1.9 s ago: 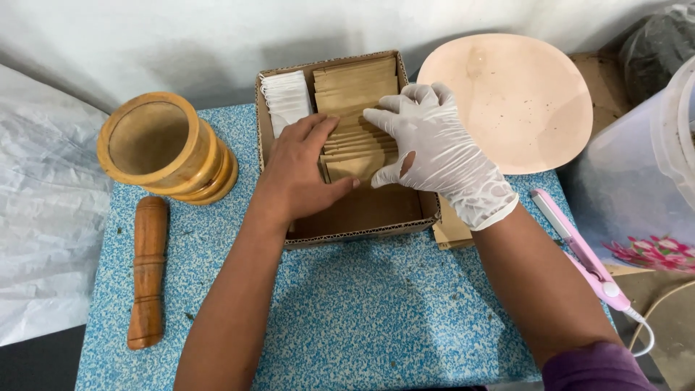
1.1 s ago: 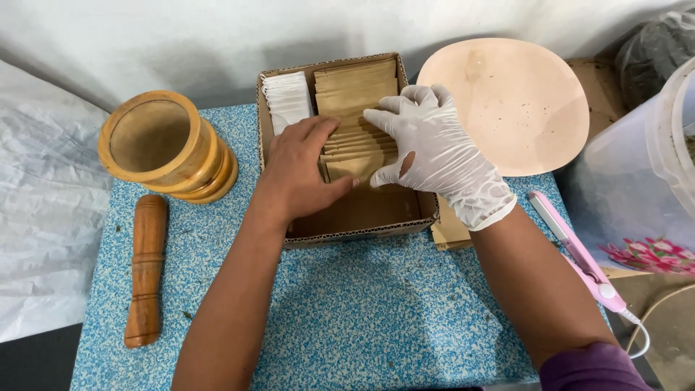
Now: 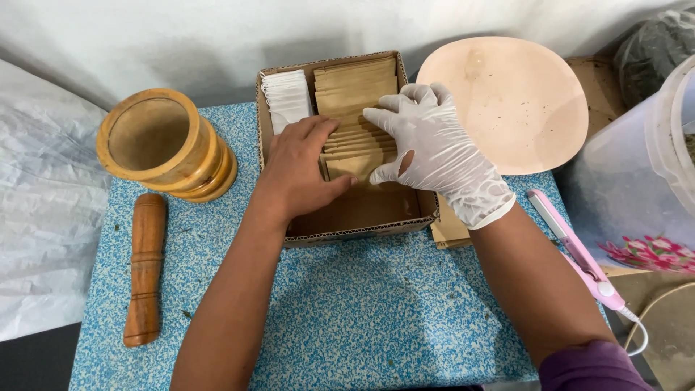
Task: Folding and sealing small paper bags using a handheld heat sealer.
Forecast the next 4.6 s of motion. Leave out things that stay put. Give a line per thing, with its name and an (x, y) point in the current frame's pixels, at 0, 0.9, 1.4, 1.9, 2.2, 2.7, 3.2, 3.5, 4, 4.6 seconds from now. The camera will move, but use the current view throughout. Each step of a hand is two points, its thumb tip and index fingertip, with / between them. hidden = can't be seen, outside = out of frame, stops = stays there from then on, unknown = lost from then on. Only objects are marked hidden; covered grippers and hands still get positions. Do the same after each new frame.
small white tea bag with string: hidden hidden hidden hidden (302, 105) (347, 127) (365, 175) (364, 180) stops
left hand: (351, 180)/(338, 122) (341, 164)/(324, 103) (288, 123)/(292, 116) (288, 104)/(289, 116) (281, 97)/(276, 98) (354, 137)/(342, 106) (351, 178)/(346, 142) (343, 180)/(344, 151) (340, 173)/(338, 153) (335, 176)/(339, 158)
right hand: (373, 185)/(369, 119) (378, 169)/(369, 111) (321, 129)/(314, 111) (329, 116)/(335, 105) (327, 102)/(300, 34) (358, 139)/(346, 83) (386, 166)/(367, 101) (379, 169)/(361, 120) (385, 172)/(355, 127) (386, 171)/(357, 120)

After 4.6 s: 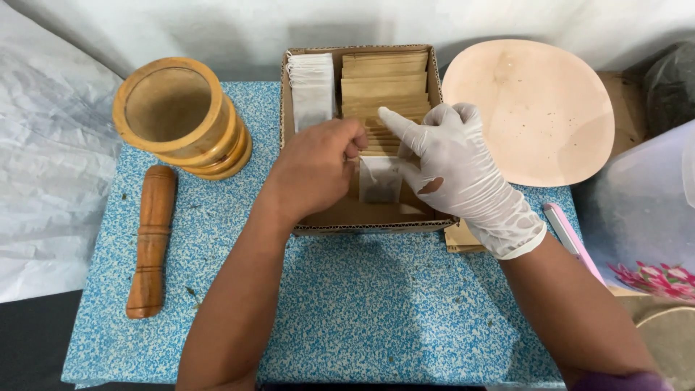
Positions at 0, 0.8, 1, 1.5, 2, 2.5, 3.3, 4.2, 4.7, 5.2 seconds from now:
pink handheld heat sealer: (573, 241) hidden hidden hidden (612, 265) (617, 279) (488, 157) (450, 159) (448, 156) (430, 158)
small white tea bag with string: (379, 179) (377, 176) (376, 176) (375, 174) (375, 174) (375, 174) (375, 174) (376, 176) (387, 162) (382, 161)
left hand: (354, 169)/(360, 151) (458, 186)/(463, 151) (484, 196)/(495, 166) (469, 199)/(475, 166) (551, 280)/(585, 223) (559, 265)/(577, 238) (368, 173)/(360, 156) (371, 152)/(362, 153) (370, 140)/(359, 133) (371, 185)/(353, 115)
right hand: (404, 169)/(382, 114) (473, 181)/(473, 131) (491, 181)/(495, 139) (484, 183)/(485, 141) (558, 269)/(578, 228) (552, 278)/(586, 238) (498, 155)/(468, 123) (465, 153)/(439, 132) (454, 159)/(437, 125) (438, 157)/(424, 131)

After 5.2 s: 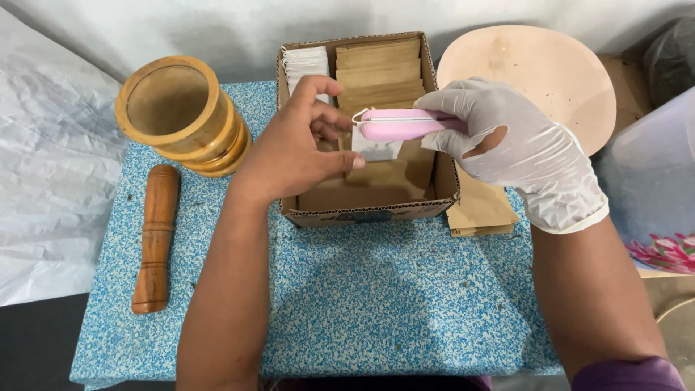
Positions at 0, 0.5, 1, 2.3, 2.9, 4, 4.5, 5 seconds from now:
pink handheld heat sealer: (415, 124) (408, 133) (405, 134) (384, 140) (378, 137) stops
small white tea bag with string: (376, 147) (376, 162) (377, 161) (372, 160) (359, 164) stops
left hand: (363, 165)/(342, 98) (367, 163)/(359, 110) (369, 164)/(366, 128) (364, 161)/(353, 134) (362, 155)/(351, 132) (362, 157)/(351, 130) (361, 157)/(353, 138) (360, 159)/(353, 138)
right hand: (430, 137)/(415, 112) (427, 145)/(406, 116) (429, 144)/(402, 117) (398, 148)/(386, 126) (380, 151)/(385, 122) (368, 154)/(365, 108) stops

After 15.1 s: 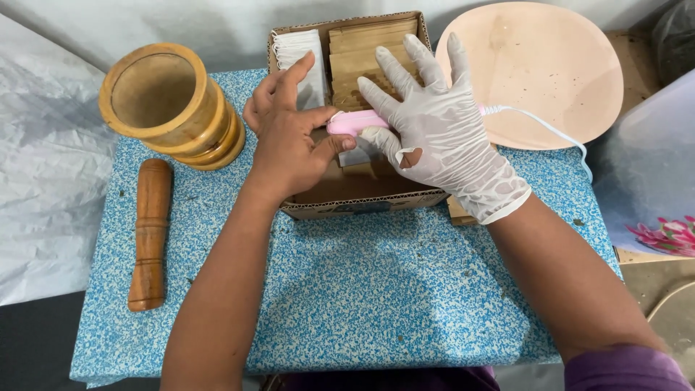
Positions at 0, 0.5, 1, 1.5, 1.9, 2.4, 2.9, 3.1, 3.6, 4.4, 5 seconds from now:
pink handheld heat sealer: (371, 121) (371, 120) (372, 120) (379, 120) (382, 114) (403, 123) (405, 124) (405, 114) (497, 121) (557, 206) (565, 203)
small white tea bag with string: (358, 153) (358, 152) (359, 153) (363, 154) (366, 149) (384, 150) (388, 159) stops
left hand: (359, 142)/(344, 118) (358, 141)/(345, 120) (359, 142)/(344, 118) (360, 141)/(347, 118) (362, 133)/(348, 112) (381, 142)/(366, 126) (384, 164)/(361, 96) (381, 151)/(354, 70) (451, 129)/(452, 64) (537, 189)/(544, 174) (493, 182)/(504, 171)
right hand: (369, 136)/(365, 84) (366, 134)/(365, 83) (368, 136)/(366, 83) (372, 136)/(391, 112) (374, 127)/(390, 103) (413, 133)/(420, 123) (397, 146)/(411, 104) (395, 140)/(410, 91) (468, 152)/(488, 91) (545, 225)/(574, 182) (539, 206)/(572, 177)

